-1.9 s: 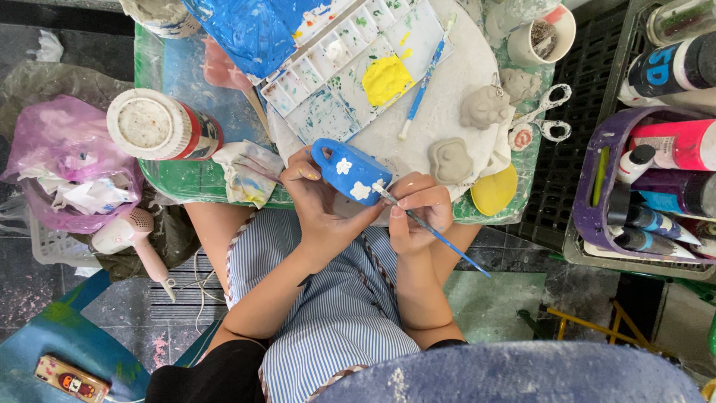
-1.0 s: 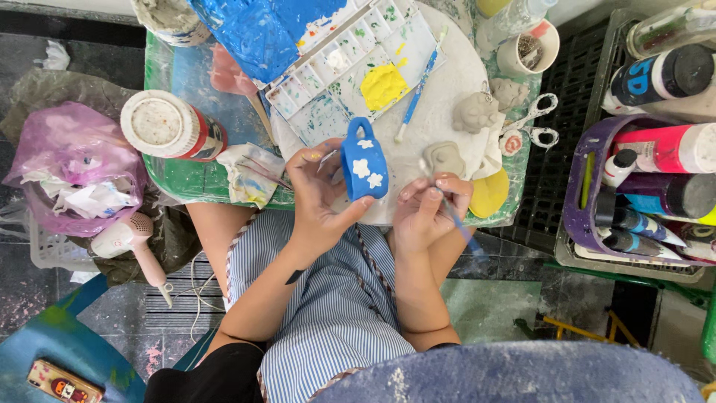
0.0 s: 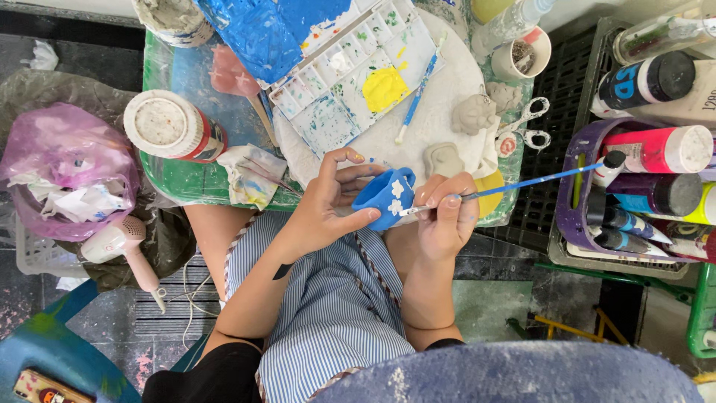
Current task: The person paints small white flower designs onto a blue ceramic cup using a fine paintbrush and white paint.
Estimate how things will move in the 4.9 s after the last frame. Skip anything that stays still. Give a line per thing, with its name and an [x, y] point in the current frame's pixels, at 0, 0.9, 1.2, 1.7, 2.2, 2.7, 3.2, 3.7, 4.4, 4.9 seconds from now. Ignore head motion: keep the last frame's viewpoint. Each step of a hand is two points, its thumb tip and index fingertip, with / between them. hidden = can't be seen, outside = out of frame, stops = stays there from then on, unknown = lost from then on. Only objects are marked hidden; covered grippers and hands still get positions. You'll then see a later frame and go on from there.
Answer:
blue ceramic cup with white flowers: [384, 198] [384, 201] [383, 202] [384, 203] [384, 201] [377, 181] [376, 184] [368, 197] [361, 198] [364, 185]
long thin blue paintbrush: [501, 188] [491, 178] [491, 178] [491, 179] [497, 184] [455, 239] [452, 220] [456, 238] [447, 240] [446, 229]
left hand: [377, 215]/[360, 159] [379, 218]/[361, 160] [379, 219]/[361, 161] [379, 220]/[361, 161] [380, 221]/[361, 167] [379, 215]/[343, 176] [379, 220]/[344, 176] [344, 222]/[347, 150] [332, 218]/[354, 136] [347, 200]/[333, 172]
right hand: [455, 198]/[437, 200] [442, 194]/[428, 199] [444, 193]/[429, 199] [451, 193]/[434, 200] [468, 193]/[448, 196] [439, 221]/[443, 216] [423, 202]/[431, 197] [454, 199]/[449, 179] [411, 197]/[429, 204] [411, 185]/[430, 193]

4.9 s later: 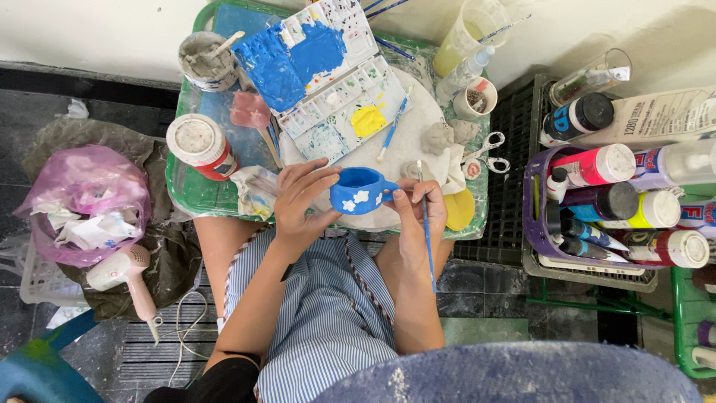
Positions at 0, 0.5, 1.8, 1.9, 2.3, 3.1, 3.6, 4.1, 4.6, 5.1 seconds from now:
blue ceramic cup with white flowers: [358, 190] [350, 183] [375, 194] [374, 193] [357, 177] [361, 183] stops
long thin blue paintbrush: [427, 226] [412, 225] [451, 224] [441, 222] [425, 194] [430, 203] [430, 203] [430, 203] stops
left hand: [345, 205]/[334, 176] [355, 205]/[348, 182] [362, 212]/[365, 177] [361, 211]/[362, 178] [357, 195]/[341, 166] [360, 201]/[345, 174] stops
right hand: [396, 191]/[412, 198] [379, 206]/[408, 198] [439, 212]/[434, 208] [420, 207]/[423, 203] [402, 184]/[403, 186] [402, 192]/[403, 195] [401, 191]/[403, 195] [402, 191]/[403, 195] [403, 190]/[403, 194] [413, 190]/[412, 195]

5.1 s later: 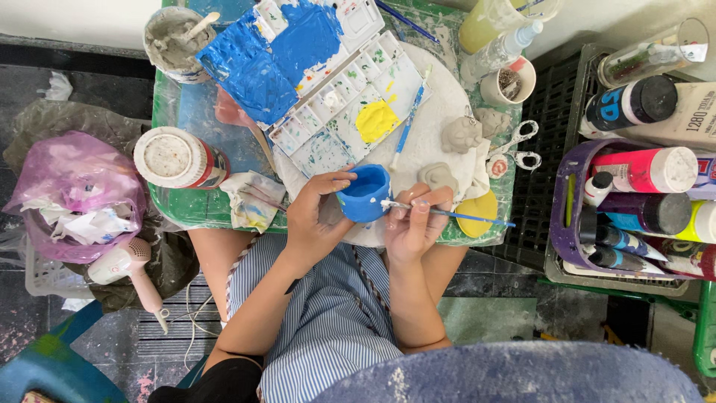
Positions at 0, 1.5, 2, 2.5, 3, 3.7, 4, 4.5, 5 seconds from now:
long thin blue paintbrush: [447, 213] [439, 242] [433, 245] stops
right hand: [424, 203]/[422, 205] [410, 225]/[410, 213] [397, 217]/[405, 212] stops

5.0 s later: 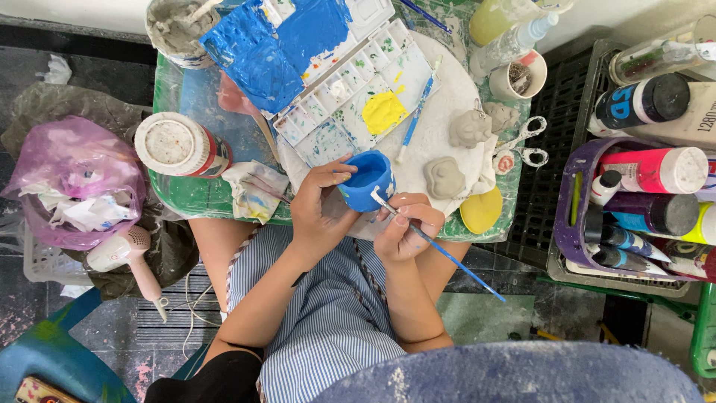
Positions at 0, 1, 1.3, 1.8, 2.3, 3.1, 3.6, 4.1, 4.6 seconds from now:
long thin blue paintbrush: [437, 246] [447, 227] [447, 227] [448, 226] [449, 226] [449, 227] [449, 224] [449, 223] [457, 232]
right hand: [400, 213]/[408, 209] [411, 207]/[424, 205] [407, 208]/[423, 208] [405, 207]/[420, 206] [408, 206]/[422, 204] [411, 205]/[426, 205] [413, 202]/[425, 202] [415, 200]/[427, 200] [432, 214]/[441, 207]

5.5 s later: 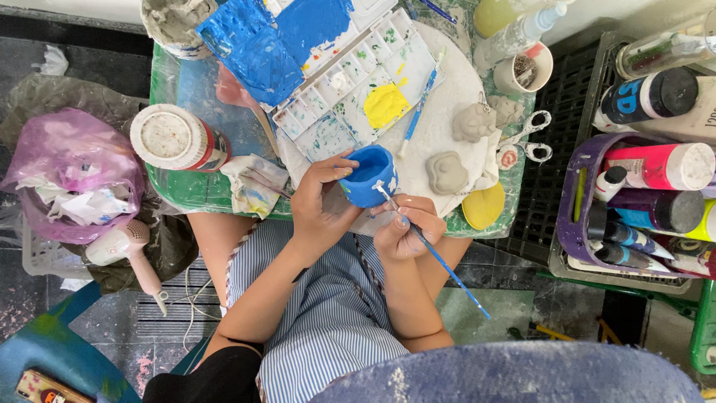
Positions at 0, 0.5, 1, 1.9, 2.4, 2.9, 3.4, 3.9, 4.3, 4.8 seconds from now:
blue ceramic cup with white flowers: [368, 177] [367, 177] [366, 177] [366, 178] [359, 183] [369, 199] [375, 203] [371, 200] [373, 200] [376, 205]
long thin blue paintbrush: [433, 251] [437, 251] [448, 235] [447, 236] [502, 196] [435, 41] [388, 34] [500, 125] [475, 238] [474, 233]
left hand: [368, 195]/[346, 171] [368, 196]/[346, 172] [366, 196]/[344, 172] [368, 197]/[344, 172] [359, 198]/[337, 167] [362, 217]/[354, 179] [366, 220]/[362, 184] [367, 217]/[359, 180] [368, 218]/[359, 179] [368, 223]/[361, 186]
right hand: [398, 218]/[411, 210] [400, 217]/[410, 210] [412, 210]/[420, 204] [413, 214]/[417, 205] [462, 156]/[463, 160] [387, 59]/[400, 56] [349, 61]/[363, 59] [466, 109]/[451, 110] [439, 221]/[436, 215] [435, 222]/[430, 216]

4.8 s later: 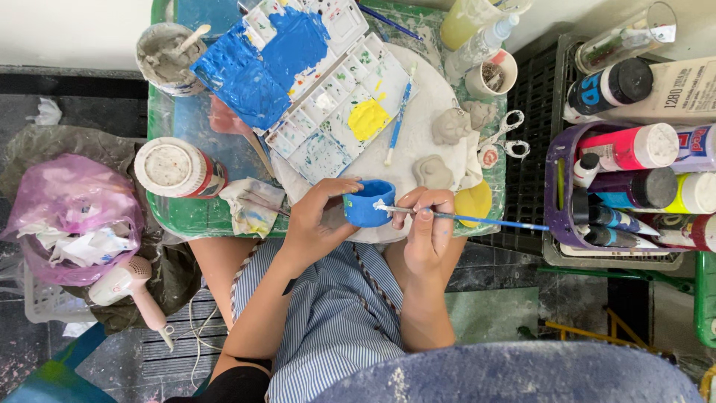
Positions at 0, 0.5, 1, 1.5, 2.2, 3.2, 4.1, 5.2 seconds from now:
long thin blue paintbrush: [462, 217] [465, 210] [471, 188] [463, 151] [453, 146] [454, 147] [456, 146] [427, 260]
right hand: [425, 211]/[421, 207] [424, 208]/[417, 207] [425, 200]/[419, 198] [431, 171]/[421, 178] [409, 180]/[401, 187] [409, 182]/[400, 188] [419, 174]/[409, 182] [396, 230]/[410, 226]

